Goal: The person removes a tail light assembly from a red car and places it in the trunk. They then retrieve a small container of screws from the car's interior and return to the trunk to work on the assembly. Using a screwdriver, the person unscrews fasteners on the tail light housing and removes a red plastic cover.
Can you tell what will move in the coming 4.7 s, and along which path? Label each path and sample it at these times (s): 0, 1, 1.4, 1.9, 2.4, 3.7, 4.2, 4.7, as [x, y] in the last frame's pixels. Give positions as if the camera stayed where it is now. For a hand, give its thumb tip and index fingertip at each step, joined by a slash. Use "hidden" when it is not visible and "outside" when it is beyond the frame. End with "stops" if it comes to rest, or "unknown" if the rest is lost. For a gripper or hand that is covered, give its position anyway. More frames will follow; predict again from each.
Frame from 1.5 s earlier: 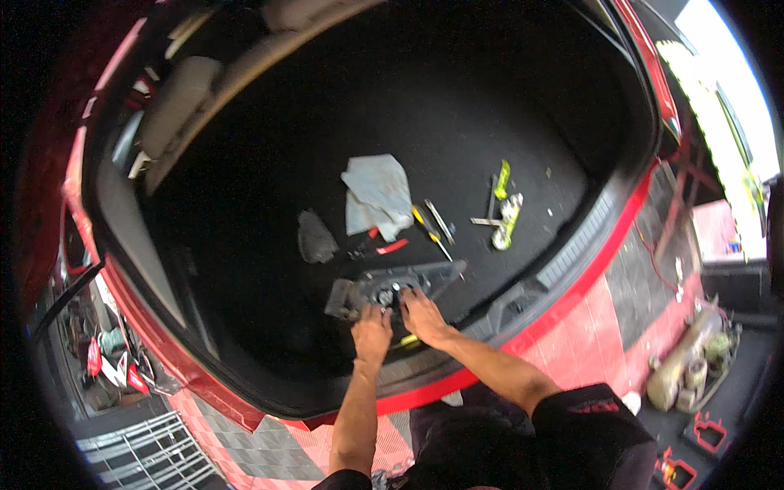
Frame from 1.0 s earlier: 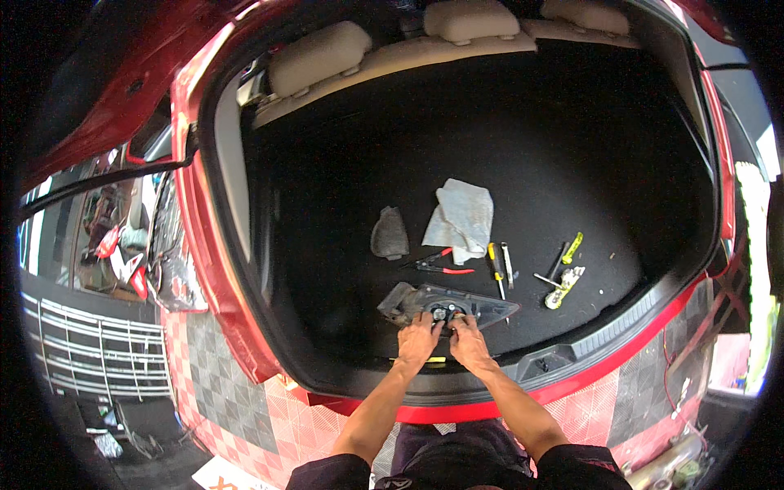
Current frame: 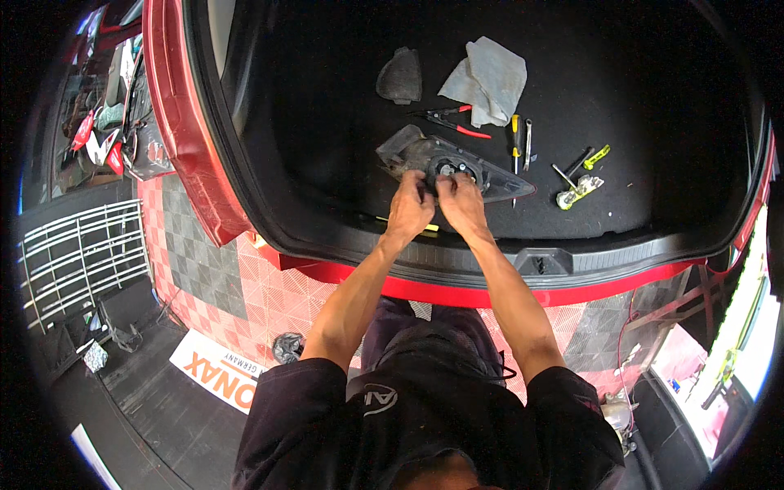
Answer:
dark tail light assembly: [448, 167] [451, 163] [448, 162] [449, 167] [447, 170] [428, 165] stops
yellow and black screwdriver: [516, 152] [516, 152] [516, 152] [516, 152] [516, 152] [520, 150] [552, 200] [379, 313]
left hand: [429, 190]/[419, 175] [423, 160]/[403, 160] [430, 162]/[418, 165] [438, 162]/[417, 164] [438, 164]/[413, 166] [408, 200]/[404, 207] [460, 261]/[461, 225] [366, 329]/[366, 312]
right hand: [448, 180]/[449, 182] [451, 173]/[466, 175] [466, 174]/[474, 172] [472, 168]/[479, 166] [475, 171]/[480, 169] [518, 193]/[523, 192] [582, 254]/[581, 260] [434, 287]/[431, 289]

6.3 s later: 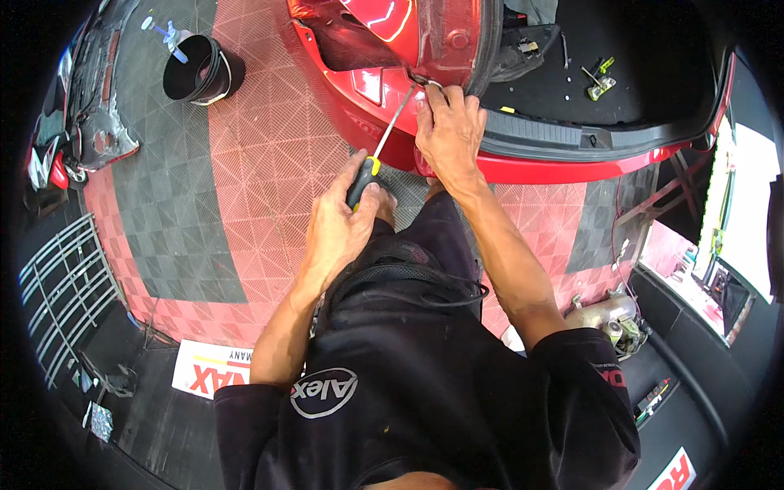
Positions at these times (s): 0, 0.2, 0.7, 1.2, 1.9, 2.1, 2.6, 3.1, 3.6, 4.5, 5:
yellow and black screwdriver: [377, 154] [370, 150] [366, 151] [360, 150] [350, 161] [364, 181] [381, 155] [394, 156] [392, 155] [389, 156] [397, 157]
left hand: [373, 187]/[362, 158] [364, 185]/[354, 154] [360, 187]/[351, 155] [354, 184]/[345, 154] [353, 197]/[338, 169] [366, 216]/[350, 187] [379, 187]/[372, 158] [393, 188]/[382, 158] [404, 197]/[390, 160] [382, 176]/[385, 159] [378, 169]/[388, 181]
right hand: [424, 106]/[431, 86] [425, 105]/[432, 87] [414, 112]/[426, 84] [412, 119]/[421, 93] [396, 151]/[413, 102] [405, 146]/[413, 100] [413, 132]/[415, 94] stops

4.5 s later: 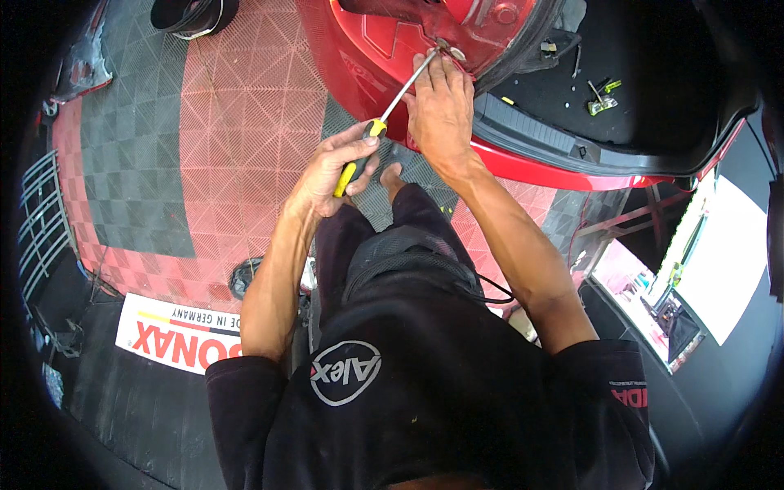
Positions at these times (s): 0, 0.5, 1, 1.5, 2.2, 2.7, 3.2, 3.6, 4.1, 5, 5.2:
left hand: [371, 140]/[376, 122] [367, 131]/[374, 146] [360, 132]/[375, 152] [380, 150]/[364, 140] [360, 135]/[375, 152] [362, 146]/[374, 153] [373, 146]/[368, 154] [368, 147]/[365, 147] [366, 149]/[376, 154] [379, 151]/[357, 139] [373, 140]/[387, 152]
right hand: [408, 96]/[422, 56] [415, 96]/[426, 55] [416, 96]/[428, 56] [418, 94]/[428, 54] [416, 97]/[429, 58] [419, 96]/[433, 58] [419, 95]/[433, 56] [416, 95]/[430, 57] [414, 95]/[429, 58] [440, 46]/[428, 63] [441, 43]/[430, 50]

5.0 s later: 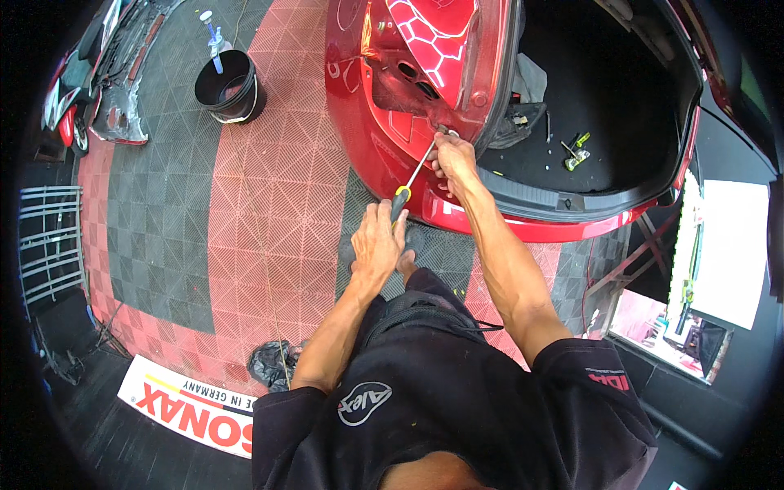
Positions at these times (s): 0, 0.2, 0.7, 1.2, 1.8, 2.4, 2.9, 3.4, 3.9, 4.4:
yellow and black screwdriver: [408, 186] [413, 183] [415, 179] [408, 166] [398, 151] [388, 147] [387, 146] [368, 162] [383, 227] [398, 224]
small metal screw: hidden hidden hidden hidden hidden hidden hidden [424, 134] [405, 159] [432, 157]
left hand: [404, 212]/[387, 205] [400, 202]/[410, 213] [405, 203]/[395, 200] [382, 182]/[383, 182] [370, 157]/[366, 161] [352, 144]/[344, 151] [340, 140]/[344, 172] [320, 170]/[328, 193] [386, 258]/[378, 250] [395, 248]/[386, 242]
right hand: [440, 131]/[432, 146] [440, 129]/[433, 135] [444, 128]/[435, 128] [439, 128]/[423, 125] [433, 127]/[423, 122] [433, 128]/[425, 120] [435, 127]/[426, 121] [424, 130]/[413, 131] [451, 147]/[435, 150] [440, 151]/[423, 155]

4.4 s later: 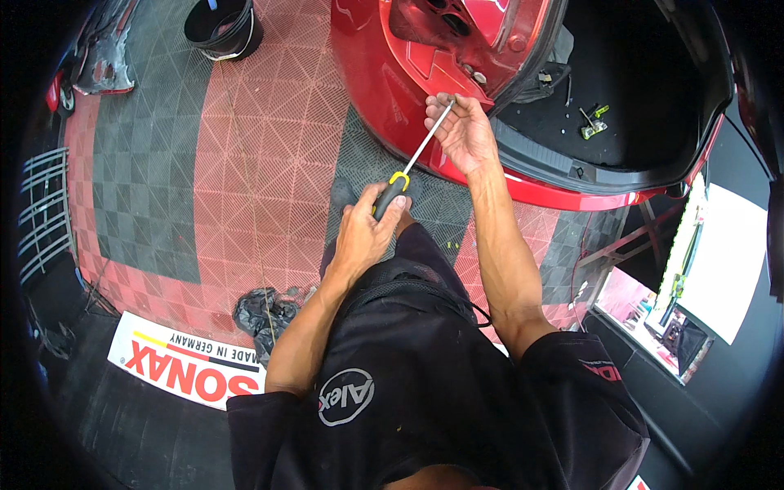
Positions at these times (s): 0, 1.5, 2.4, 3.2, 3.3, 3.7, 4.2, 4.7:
yellow and black screwdriver: [405, 171] [431, 138] [426, 136] [369, 136] [406, 105] [439, 93] [429, 113] [406, 142]
small metal screw: [453, 100] [460, 80] [455, 87] [448, 103] [445, 104] [457, 98] [473, 81] [475, 82]
left hand: [401, 200]/[389, 192] [421, 152]/[431, 171] [419, 149]/[423, 170] [407, 153]/[398, 154] [435, 120]/[429, 114] [457, 105]/[456, 102] [437, 122]/[437, 118] [413, 152]/[412, 151]
right hand: [461, 95]/[441, 97] [465, 74]/[449, 79] [463, 79]/[448, 84] [456, 99]/[440, 109] [453, 98]/[440, 114] [461, 95]/[461, 96] [474, 88]/[475, 80] [475, 88]/[476, 80]

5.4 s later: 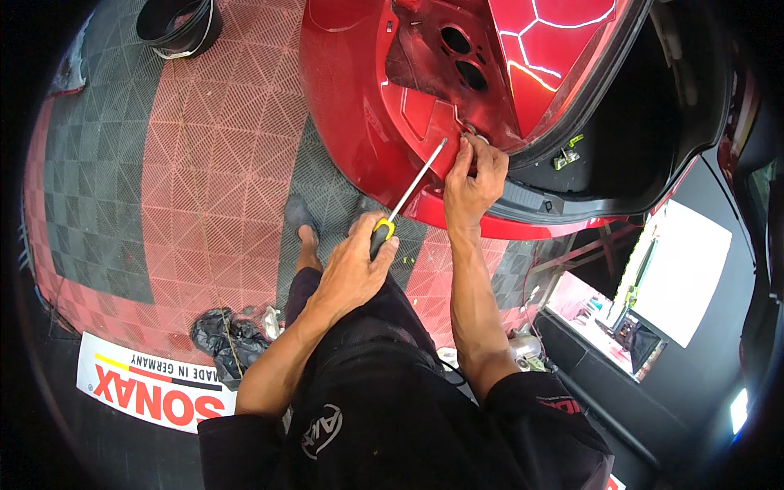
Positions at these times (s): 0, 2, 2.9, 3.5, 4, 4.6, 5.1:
yellow and black screwdriver: [391, 218] [398, 200] [403, 206] [413, 212] [407, 207] stops
left hand: [392, 239]/[382, 218] [392, 223]/[395, 197] [395, 225]/[400, 185] [409, 240]/[407, 200] [395, 240]/[394, 203] [389, 237]/[395, 223] [388, 241]/[393, 229]
right hand: [465, 144]/[470, 137] [466, 143]/[473, 137] [465, 145]/[470, 137] [466, 143]/[472, 139] [447, 140]/[445, 145] [452, 135]/[445, 143] [455, 128]/[440, 138]

